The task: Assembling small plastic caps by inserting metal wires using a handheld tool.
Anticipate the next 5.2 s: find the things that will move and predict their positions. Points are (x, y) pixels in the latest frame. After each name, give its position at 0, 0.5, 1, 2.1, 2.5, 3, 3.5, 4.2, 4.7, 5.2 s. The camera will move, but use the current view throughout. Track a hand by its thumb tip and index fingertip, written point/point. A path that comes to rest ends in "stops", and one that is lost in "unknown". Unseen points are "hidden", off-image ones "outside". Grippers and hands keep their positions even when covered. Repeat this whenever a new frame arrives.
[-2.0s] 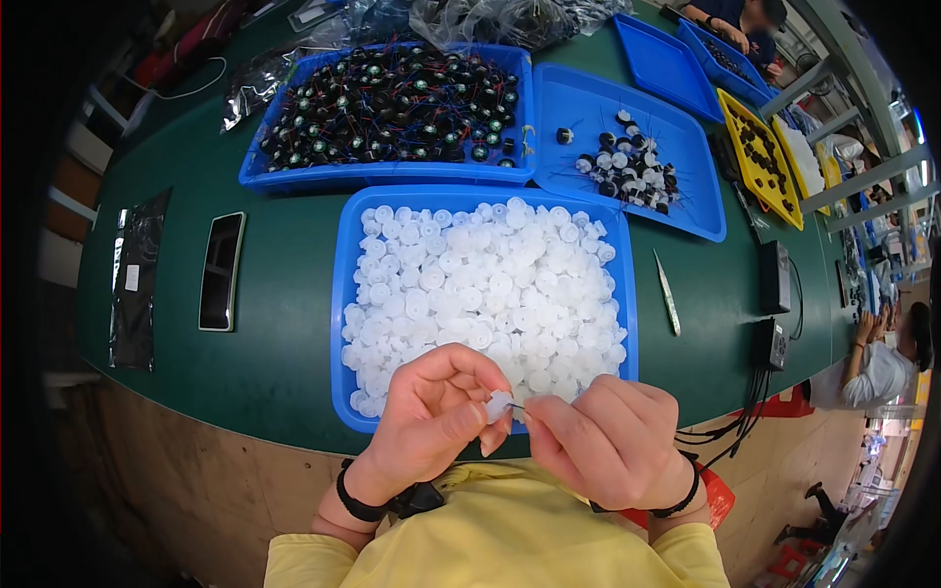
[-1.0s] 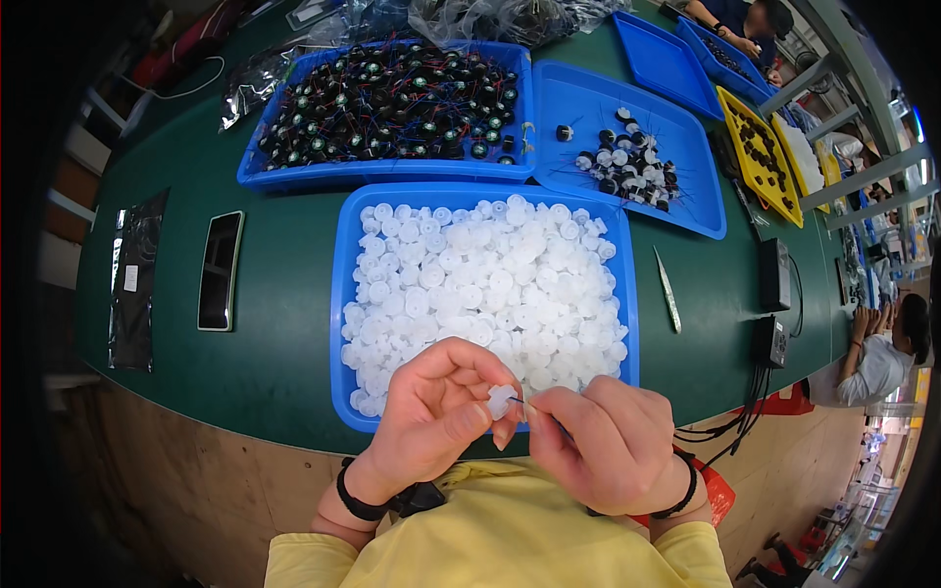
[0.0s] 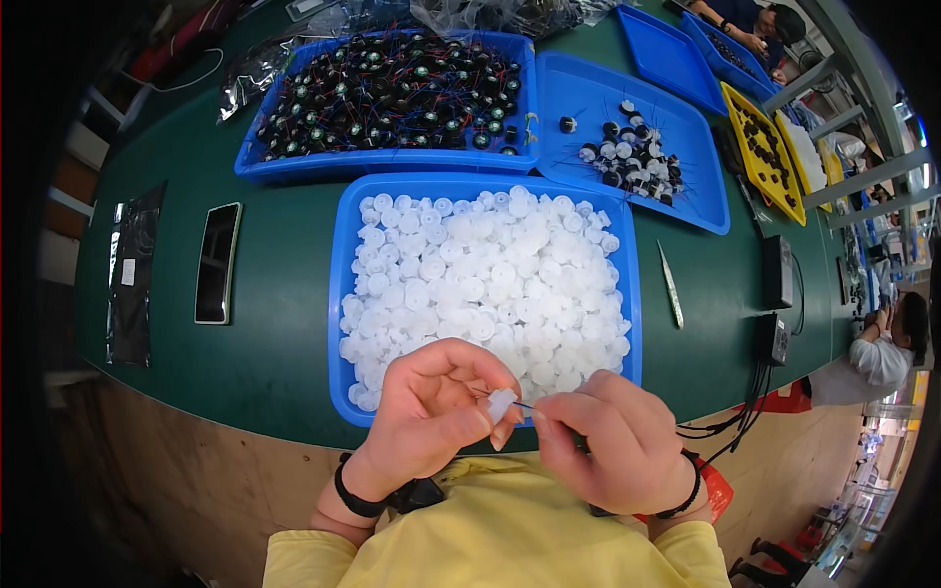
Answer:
white plastic cap: (500, 404) (503, 404) (504, 405) (501, 392) (505, 395) (531, 396) (557, 410) (555, 413) (558, 415) (550, 442)
black round component with wires: (581, 440) (580, 430) (554, 438) (560, 414) (527, 368) (529, 367) (531, 407) (537, 408) (541, 409) (533, 434)
left hand: (485, 413)/(502, 379) (488, 416)/(505, 382) (490, 409)/(501, 376) (487, 410)/(498, 371) (514, 414)/(503, 362) (532, 403)/(526, 373) (523, 419)/(540, 382) (534, 432)/(546, 374) (541, 434)/(548, 379) (530, 450)/(544, 379)
right hand: (549, 411)/(547, 402) (543, 408)/(551, 401) (525, 409)/(538, 397) (543, 417)/(546, 394) (547, 401)/(558, 361) (561, 380)/(576, 383) (549, 415)/(565, 394) (553, 410)/(570, 390) (555, 408)/(576, 395) (540, 469)/(534, 413)

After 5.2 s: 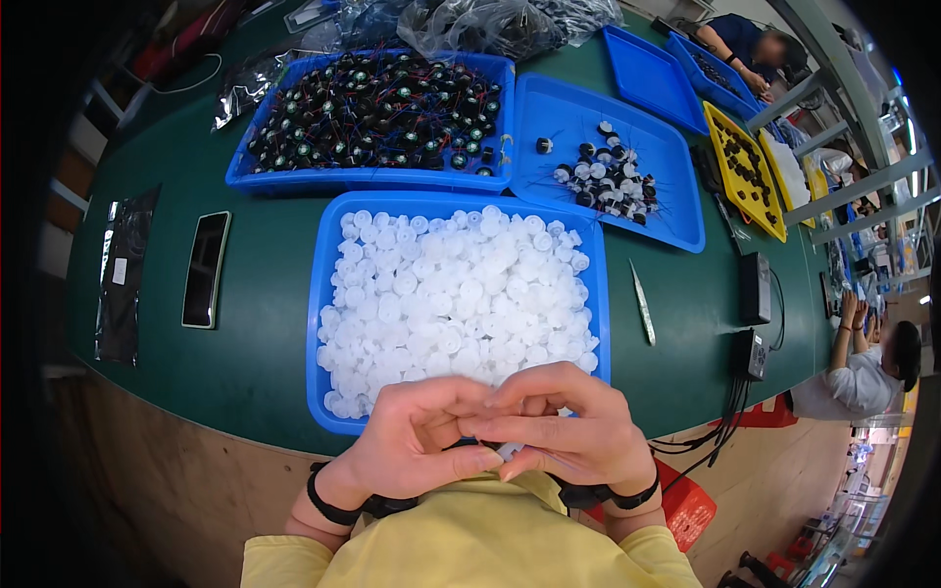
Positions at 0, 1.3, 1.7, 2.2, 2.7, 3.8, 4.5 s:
white plastic cap: (509, 450) (508, 460) (521, 468) (542, 449) (503, 465) hidden hidden
black round component with wires: (493, 442) (509, 449) (521, 460) (538, 439) (503, 456) hidden hidden
left hand: (490, 457)/(504, 390) (491, 462)/(483, 403) (499, 473)/(496, 414) (532, 469)/(489, 404) (487, 445)/(511, 374) (368, 269)/(377, 244) (391, 259)/(402, 239)
right hand: (499, 476)/(493, 422) (491, 470)/(497, 425) (494, 464)/(506, 434) (548, 464)/(514, 421) (496, 473)/(489, 421) (481, 163)/(479, 161) (497, 123)/(505, 119)

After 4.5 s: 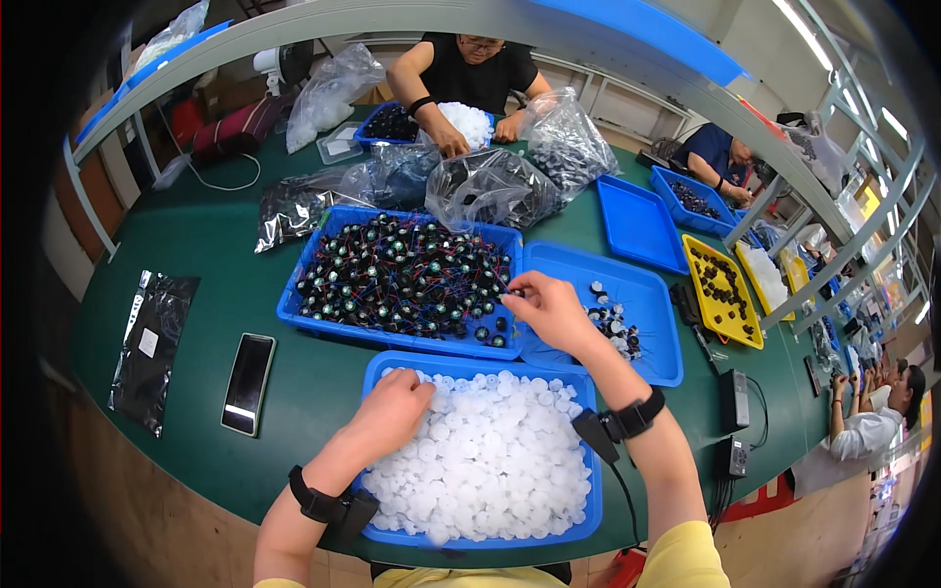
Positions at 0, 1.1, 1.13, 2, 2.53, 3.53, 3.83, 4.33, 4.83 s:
white plastic cap: hidden hidden hidden hidden hidden (502, 506) (501, 518) (501, 518) (499, 526)
black round component with wires: (516, 293) (542, 500) (545, 500) (541, 517) (548, 524) (587, 528) (576, 554) hidden hidden
left hand: (420, 406)/(429, 392) (524, 503)/(514, 522) (524, 502)/(515, 524) (517, 518)/(521, 526) (523, 521)/(519, 526) (494, 506)/(509, 488) (486, 511)/(514, 502) (484, 520)/(518, 502) (488, 527)/(514, 515)
right hand: (508, 301)/(513, 295) (533, 505)/(534, 448) (533, 509)/(533, 453) (519, 529)/(527, 494) (535, 531)/(538, 517) (550, 524)/(554, 518) (543, 535)/(549, 527) (541, 535)/(549, 531) (551, 535)/(547, 530)

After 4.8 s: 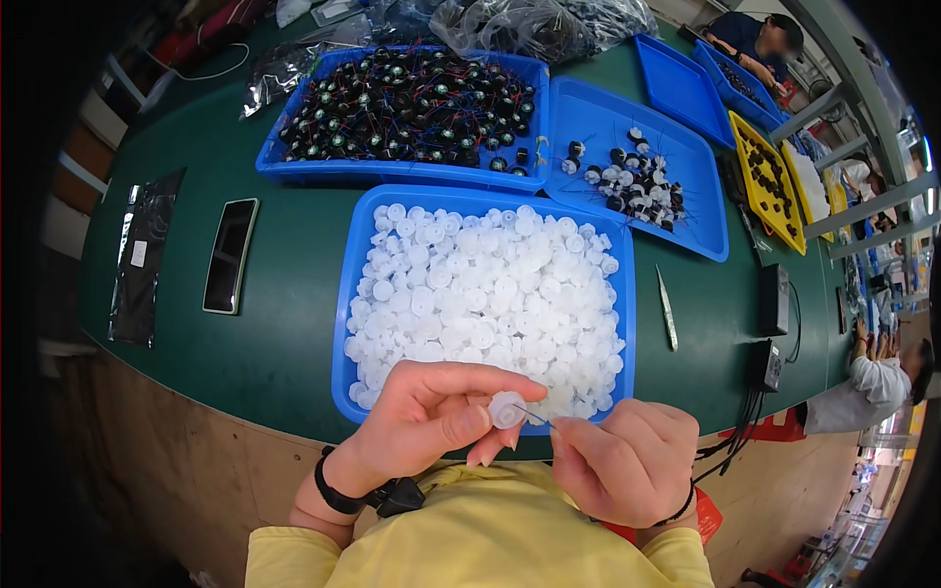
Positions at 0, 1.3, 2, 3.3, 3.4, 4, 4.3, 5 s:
white plastic cap: (507, 410) (509, 416) (509, 409) (508, 395) (506, 395) (498, 393) (501, 394) (509, 399)
black round component with wires: hidden hidden hidden hidden hidden (564, 425) (563, 424) (539, 378)
left hand: (491, 413)/(529, 395) (493, 423)/(517, 395) (492, 409)/(513, 398) (486, 401)/(512, 374) (485, 402)/(511, 375) (477, 396)/(501, 367) (477, 404)/(498, 374) (507, 412)/(513, 371)
right hand: (576, 429)/(573, 422) (579, 441)/(565, 418) (579, 446)/(550, 417) (539, 405)/(546, 386) (538, 405)/(545, 385) (531, 401)/(542, 388) (532, 400)/(542, 387) (541, 401)/(546, 370)

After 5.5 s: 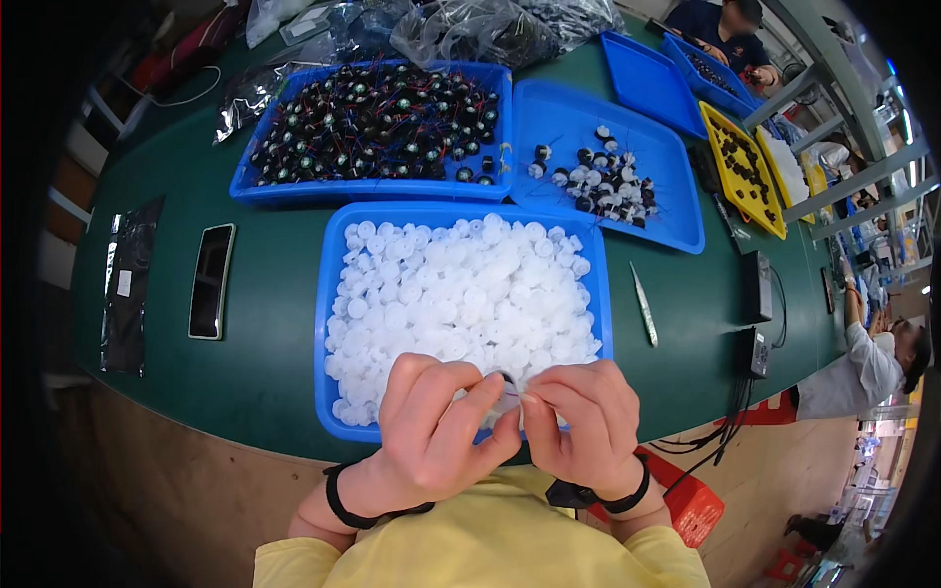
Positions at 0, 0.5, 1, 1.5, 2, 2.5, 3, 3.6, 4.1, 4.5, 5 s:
white plastic cap: (503, 404) (538, 427) (527, 444) (540, 431) (530, 419) (535, 448) (527, 457) (526, 457) (551, 465) (529, 443) (525, 467)
black round component with wires: (503, 382) (524, 416) (513, 429) (526, 418) (516, 410) (521, 437) (524, 444) (523, 449) (545, 453) (524, 434) (523, 458)
left hand: (491, 400)/(493, 379) (494, 408)/(491, 338) (500, 437)/(528, 406) (519, 434)/(541, 396) (508, 426)/(525, 388) (508, 455)/(533, 412) (507, 463)/(507, 391) (501, 472)/(495, 411) (531, 459)/(505, 448) (513, 440)/(502, 383) (504, 450)/(519, 383)
right hand: (532, 384)/(541, 382) (585, 398)/(573, 393) (536, 452)/(533, 417) (545, 411)/(559, 408) (544, 420)/(545, 406) (529, 455)/(541, 413) (518, 485)/(516, 432) (507, 469)/(504, 428) (543, 481)/(524, 433) (515, 427)/(513, 402) (513, 469)/(513, 432)

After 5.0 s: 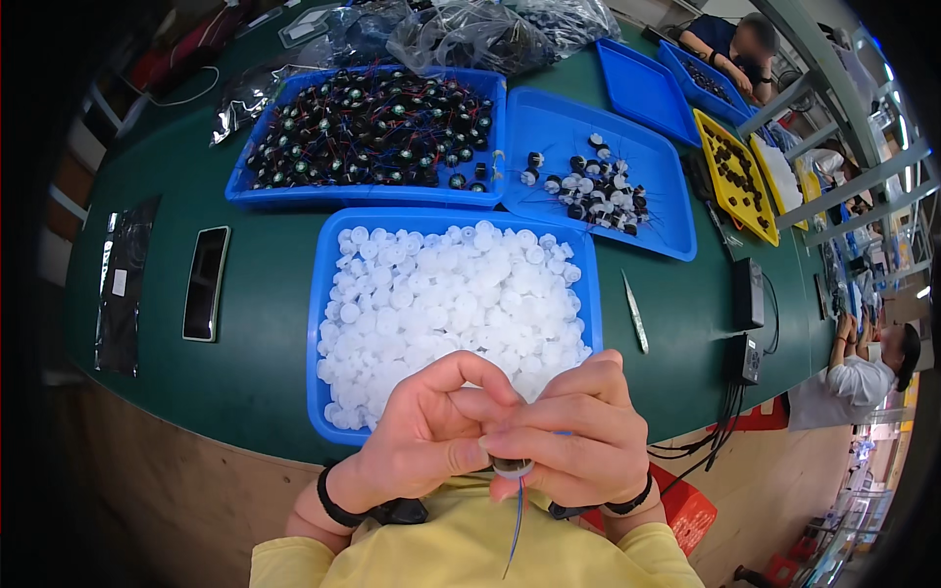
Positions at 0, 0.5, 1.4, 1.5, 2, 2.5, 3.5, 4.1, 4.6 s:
white plastic cap: (512, 470) (618, 231) hidden hidden hidden hidden hidden hidden hidden
black round component with wires: (510, 462) (621, 223) hidden hidden hidden hidden hidden hidden hidden
white plastic cap: hidden hidden hidden hidden hidden (384, 275) hidden (454, 379) (464, 419)
black round component with wires: hidden hidden (455, 152) (464, 142) (541, 191) (554, 362) (545, 414) (609, 429) (612, 474)
left hand: (491, 453)/(506, 388) (358, 290)/(356, 260) (384, 285)/(391, 268) (390, 286)/(395, 268) (374, 280)/(385, 272) (375, 264)/(390, 263) (498, 421)/(505, 420) (466, 380)/(495, 350) (449, 434)/(485, 406)
right hand: (500, 472)/(499, 436) (605, 233)/(615, 219) (441, 156)/(456, 157) (457, 149)/(463, 134) (518, 207)/(533, 192) (524, 387)/(547, 334) (529, 432)/(526, 410) (579, 432)/(583, 419) (557, 460)/(566, 452)

